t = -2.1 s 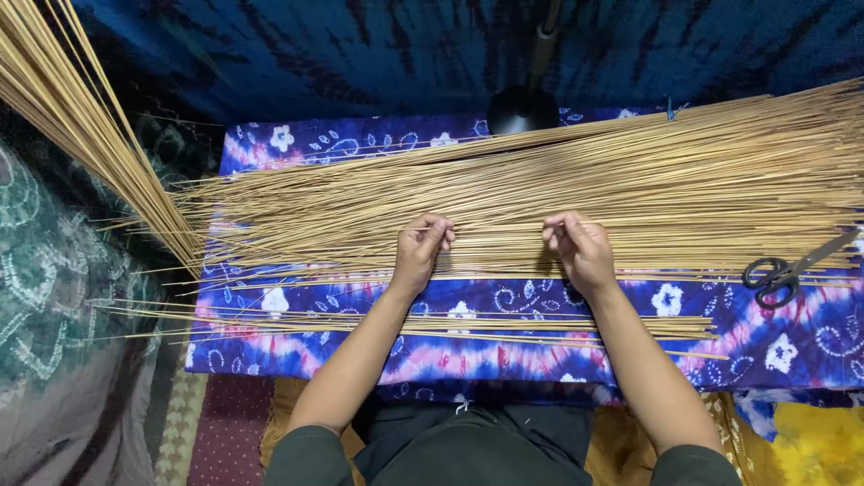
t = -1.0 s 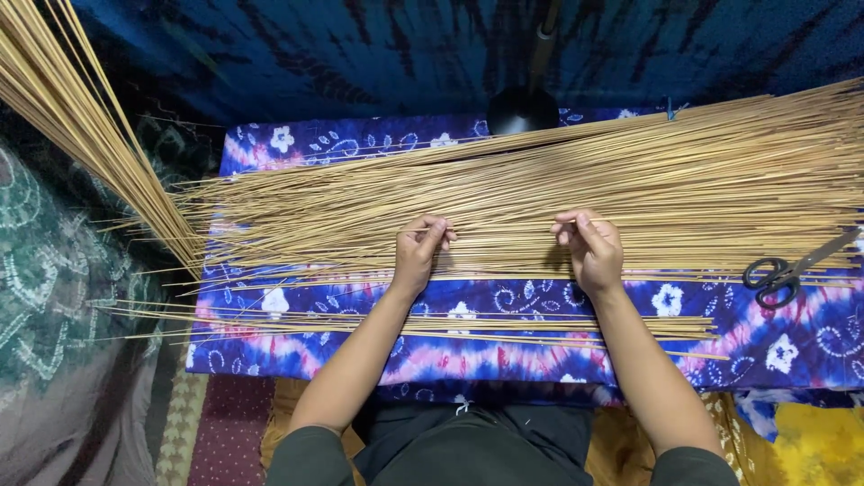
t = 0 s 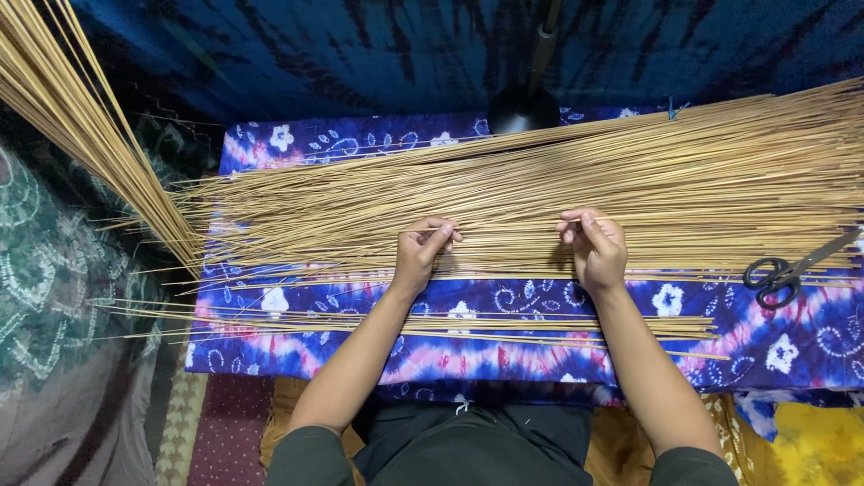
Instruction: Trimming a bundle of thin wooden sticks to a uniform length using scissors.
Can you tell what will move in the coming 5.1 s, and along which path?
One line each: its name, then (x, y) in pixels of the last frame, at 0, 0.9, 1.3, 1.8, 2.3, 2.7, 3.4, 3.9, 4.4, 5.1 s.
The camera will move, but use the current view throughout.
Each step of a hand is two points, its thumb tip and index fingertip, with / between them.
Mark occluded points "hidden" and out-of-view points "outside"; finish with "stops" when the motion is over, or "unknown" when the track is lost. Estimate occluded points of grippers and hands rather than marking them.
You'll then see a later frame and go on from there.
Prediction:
left hand: (451, 226)/(458, 224) (451, 230)/(455, 224) (445, 220)/(453, 225) (436, 218)/(442, 221) (435, 219)/(442, 222) (446, 224)/(450, 226) stops
right hand: (587, 212)/(566, 214) (582, 212)/(561, 213) (579, 215)/(557, 217) (564, 224)/(547, 220) (561, 227)/(552, 218) (568, 229)/(561, 221) (571, 225)/(562, 218) (572, 230)/(565, 219) (569, 228)/(563, 218) (568, 223)/(561, 215)

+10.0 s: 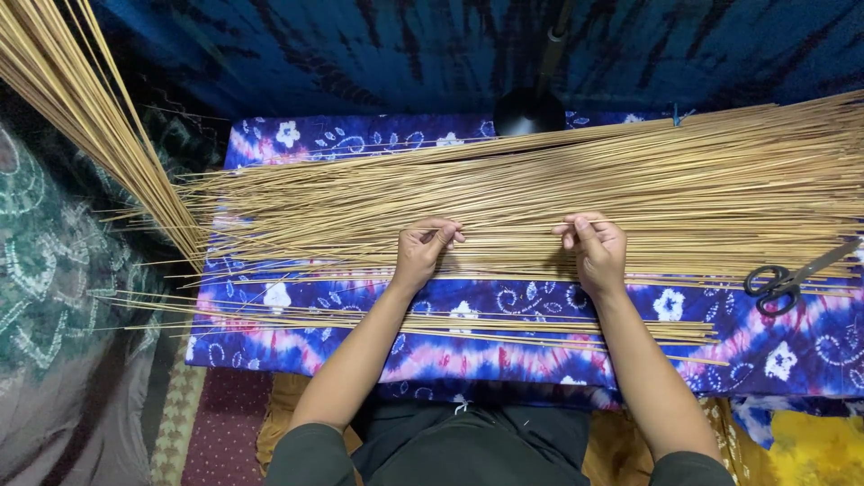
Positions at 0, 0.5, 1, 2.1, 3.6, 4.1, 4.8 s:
thin wooden stick: (374, 231) (374, 230) (375, 228) (375, 231) (373, 232) (372, 234) (368, 254)
left hand: (455, 224)/(461, 224) (455, 225)/(462, 224) (458, 226)/(465, 224) (451, 222)/(465, 225) (423, 218)/(445, 223) (418, 218)/(439, 225) (450, 236)/(458, 255)
right hand: (581, 218)/(568, 218) (582, 215)/(568, 216) (580, 216)/(573, 225) (592, 215)/(567, 222) (626, 212)/(605, 214) (625, 210)/(603, 213) (566, 224)/(549, 226)

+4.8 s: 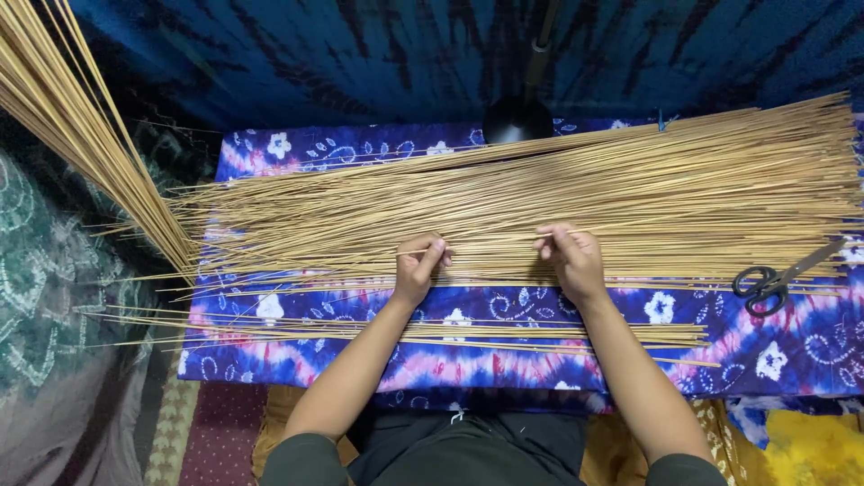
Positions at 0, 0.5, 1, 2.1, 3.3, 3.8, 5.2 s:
thin wooden stick: (362, 259) (363, 251) (363, 255) (361, 256) (363, 241) stops
left hand: (444, 239)/(452, 258) (418, 231)/(439, 245) (429, 236)/(448, 251) (433, 235)/(451, 249) (407, 222)/(436, 236) (420, 226)/(443, 242) (432, 230)/(453, 247)
right hand: (558, 225)/(542, 227) (576, 221)/(557, 226) (568, 223)/(550, 227) (570, 224)/(546, 229) (610, 210)/(586, 216) (600, 214)/(575, 218) (585, 213)/(558, 221)

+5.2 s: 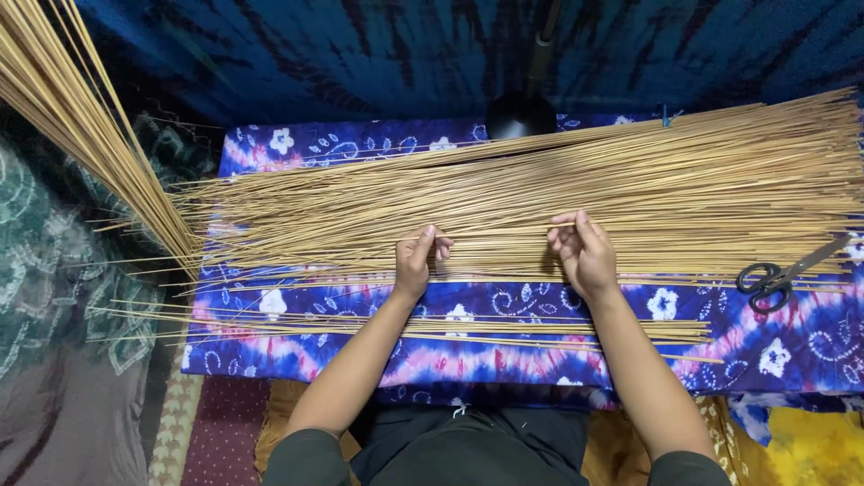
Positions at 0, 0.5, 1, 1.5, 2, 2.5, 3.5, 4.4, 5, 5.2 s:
right hand: (586, 210)/(558, 218) (592, 208)/(566, 216) (594, 207)/(569, 215) (590, 211)/(563, 217) (586, 216)/(570, 222) (583, 215)/(558, 223) (603, 211)/(574, 215) (617, 208)/(585, 218) (582, 219)/(577, 211) (582, 214)/(574, 213)

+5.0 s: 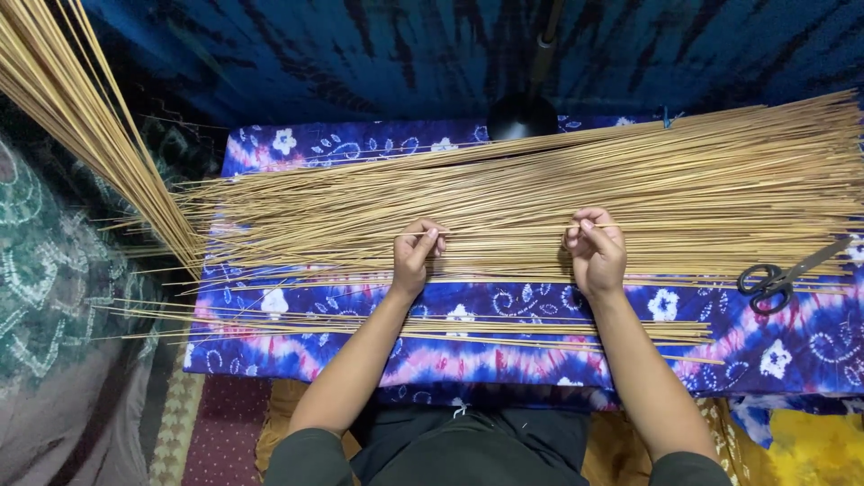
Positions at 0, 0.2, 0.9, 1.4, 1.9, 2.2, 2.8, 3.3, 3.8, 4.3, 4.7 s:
right hand: (586, 221)/(581, 213) (586, 217)/(578, 215) (582, 217)/(569, 219) (570, 220)/(563, 224) (574, 223)/(558, 226) (563, 229)/(558, 223) (560, 230)/(559, 224) (554, 236)/(560, 231) (556, 234)/(564, 221) (558, 232)/(563, 228) (565, 231)/(572, 231)

